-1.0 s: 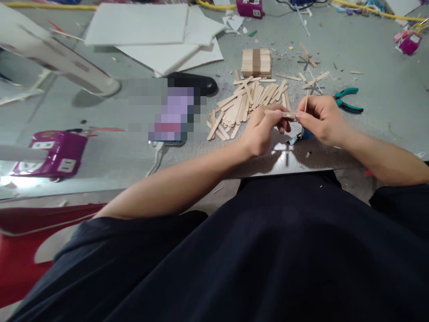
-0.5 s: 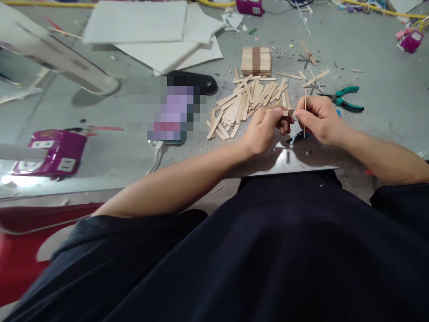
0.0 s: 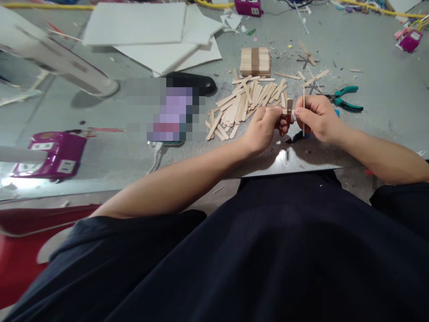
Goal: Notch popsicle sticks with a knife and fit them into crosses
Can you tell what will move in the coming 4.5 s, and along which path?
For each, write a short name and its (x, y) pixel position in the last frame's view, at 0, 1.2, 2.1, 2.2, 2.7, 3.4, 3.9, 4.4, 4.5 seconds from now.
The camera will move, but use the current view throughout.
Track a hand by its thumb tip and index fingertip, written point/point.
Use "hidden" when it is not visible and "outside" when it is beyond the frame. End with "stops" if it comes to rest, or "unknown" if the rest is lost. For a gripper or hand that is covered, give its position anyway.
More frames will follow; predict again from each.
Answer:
popsicle stick cross: (299, 113) (300, 115) (298, 106) (297, 105) (298, 111) (299, 112) (281, 115) (280, 110) (280, 111)
notched popsicle stick: (290, 108) (333, 87) hidden hidden hidden hidden (296, 116) stops
left hand: (286, 104)/(287, 124) (293, 113)/(290, 126) (287, 107)/(288, 118) (288, 111)/(290, 117) (288, 113)/(288, 116) (290, 112)/(289, 116) (284, 112)/(288, 116) (285, 117)/(287, 120) (287, 119)/(285, 123)
right hand: (283, 109)/(301, 120) (287, 116)/(302, 120) (294, 110)/(302, 111) (295, 111)/(302, 108) (328, 91)/(330, 89) (326, 94)/(332, 94) (301, 118)/(305, 120) (291, 138)/(309, 134) (291, 137)/(309, 133)

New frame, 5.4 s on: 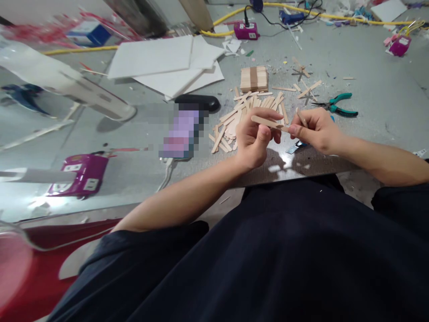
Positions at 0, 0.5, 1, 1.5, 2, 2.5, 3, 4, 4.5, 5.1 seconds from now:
popsicle stick cross: (276, 125) (273, 135) (272, 127) (275, 125) (275, 125) (273, 131) (273, 137) (270, 128) (274, 134) (277, 121)
notched popsicle stick: (292, 130) (292, 133) (289, 124) (287, 126) (284, 129) (279, 133) (280, 139) (282, 127) (284, 134) (294, 127)
left hand: (265, 126)/(277, 120) (263, 127)/(272, 130) (269, 124)/(274, 128) (275, 123)/(278, 126) (275, 126)/(278, 128) (279, 140)/(279, 135) (281, 143)/(279, 139) (275, 134)/(274, 131) (283, 140)/(283, 136) (283, 131)/(280, 122)
right hand: (283, 133)/(296, 140) (274, 147)/(298, 147) (275, 138)/(291, 132) (286, 127)/(294, 132) (286, 133)/(291, 136) (282, 139)/(288, 144) (276, 147)/(288, 148) (298, 134)/(291, 138) (289, 144)/(294, 145) (303, 121)/(306, 117)

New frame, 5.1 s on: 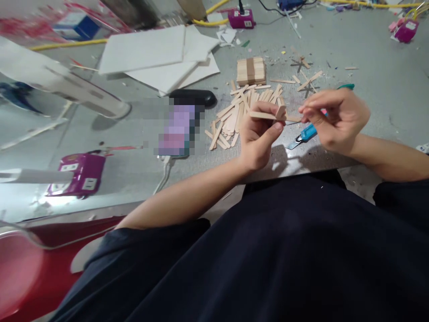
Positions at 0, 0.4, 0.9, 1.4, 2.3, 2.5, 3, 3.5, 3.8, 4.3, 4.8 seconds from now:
popsicle stick cross: (276, 115) (272, 100) (276, 101) (276, 100) (287, 111) (284, 107) (288, 105) (288, 107) (287, 105) (280, 105) (286, 111)
notched popsicle stick: (294, 121) (281, 118) (285, 112) (285, 108) (285, 113) (282, 106) (288, 106) (288, 107) (287, 105) (280, 105) (284, 110)
left hand: (282, 125)/(279, 116) (279, 115)/(271, 101) (278, 118)/(278, 99) (278, 108)/(277, 100) (292, 125)/(283, 109) (290, 114)/(277, 102) (291, 108)/(288, 121) (293, 107)/(286, 120) (292, 109)/(286, 113) (275, 107)/(280, 116) (275, 110)/(278, 108)
right hand: (304, 115)/(306, 110) (287, 128)/(299, 129) (285, 124)/(302, 125) (285, 120)/(300, 118) (282, 119)/(295, 118) (282, 114)/(294, 114) (282, 116)/(297, 115) (281, 114)/(298, 111) (280, 115)/(297, 114) (296, 110)/(294, 106) (291, 118)/(292, 127)

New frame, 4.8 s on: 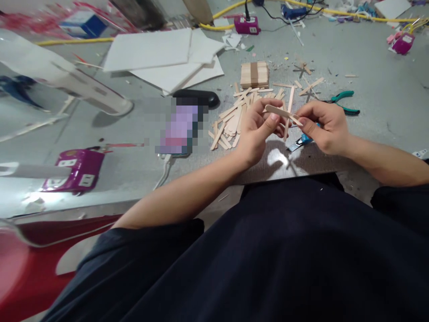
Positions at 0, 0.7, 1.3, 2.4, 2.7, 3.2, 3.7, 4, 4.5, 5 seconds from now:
popsicle stick cross: (289, 115) (291, 113) (293, 116) (295, 126) (292, 125) (299, 129) (309, 140) (306, 140) (302, 132) (304, 131)
notched popsicle stick: (287, 114) (290, 113) (292, 116) (293, 126) (290, 125) (300, 127) (310, 141) (308, 141) (303, 132) (305, 131)
left hand: (279, 114)/(281, 111) (296, 127)/(288, 128) (305, 133)/(298, 142) (297, 137)/(294, 146) (300, 140)/(292, 145) (303, 144)/(299, 148) (295, 143)/(295, 150) (294, 152)/(292, 103) (291, 142)/(285, 98) (295, 152)/(276, 91)
right hand: (294, 121)/(294, 130) (294, 117)/(298, 124) (295, 123)/(300, 128) (301, 135)/(296, 135) (297, 132)/(297, 137) (302, 129)/(299, 134) (305, 145)/(305, 144) (310, 144)/(304, 144) (303, 141)/(293, 136) (302, 138)/(296, 136)

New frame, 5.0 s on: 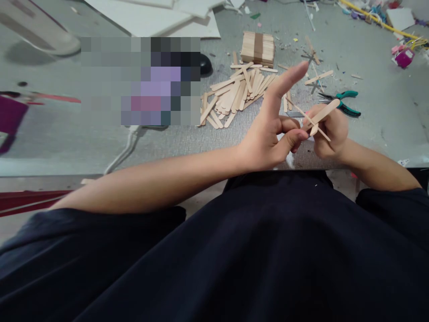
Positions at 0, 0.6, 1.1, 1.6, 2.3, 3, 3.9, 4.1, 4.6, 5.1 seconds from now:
popsicle stick cross: (314, 123) (316, 127) (312, 118) (305, 119) (304, 118) (301, 117) (308, 124) (310, 121) (307, 112) (307, 114)
notched popsicle stick: (316, 123) (318, 127) (312, 118) (306, 119) (305, 119) (301, 118) (308, 125) (309, 122) (306, 112) (306, 114)
left hand: (303, 143)/(301, 69) (300, 137)/(304, 92) (303, 122)/(299, 81) (296, 121)/(295, 78) (309, 111)/(300, 116) (310, 117)/(289, 124) (310, 126)/(293, 126) (311, 127)/(292, 125) (309, 124)/(283, 122) (308, 124)/(285, 123)
right hand: (309, 131)/(299, 128) (307, 134)/(301, 134) (315, 131)/(305, 131) (307, 128)/(304, 128) (305, 128)/(293, 127) (303, 127)/(292, 133) (311, 129)/(299, 132) (312, 127)/(299, 127) (308, 120)/(296, 127) (306, 122)/(293, 124)

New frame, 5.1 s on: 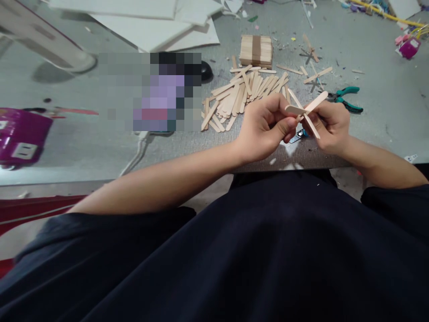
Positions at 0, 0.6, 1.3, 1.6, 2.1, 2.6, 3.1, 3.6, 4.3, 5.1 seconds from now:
popsicle stick cross: (305, 113) (307, 108) (301, 100) (298, 101) (296, 101) (301, 95) (308, 45) (306, 60) stops
notched popsicle stick: (304, 113) (306, 107) (301, 101) (298, 102) (296, 102) (301, 95) (308, 45) (306, 60) stops
popsicle stick cross: (316, 76) (316, 76) (316, 76) (316, 76) (316, 76) (316, 76) (316, 76) (316, 76) (325, 76) (323, 76)
left hand: (304, 124)/(283, 124) (311, 114)/(290, 117) (297, 104)/(293, 111) (294, 106)/(289, 113) (299, 104)/(287, 113) (285, 106)/(285, 104) (285, 108)/(285, 110) (291, 116)/(289, 118) (270, 93)/(269, 93) (258, 113)/(264, 112)
right hand: (303, 121)/(292, 124) (304, 118)/(296, 119) (301, 108)/(305, 110) (298, 108)/(302, 115) (301, 101)/(303, 109) (307, 83)/(314, 89) (308, 32)/(308, 42) (315, 52)/(318, 47) (330, 67)/(328, 68) (307, 119)/(304, 117)

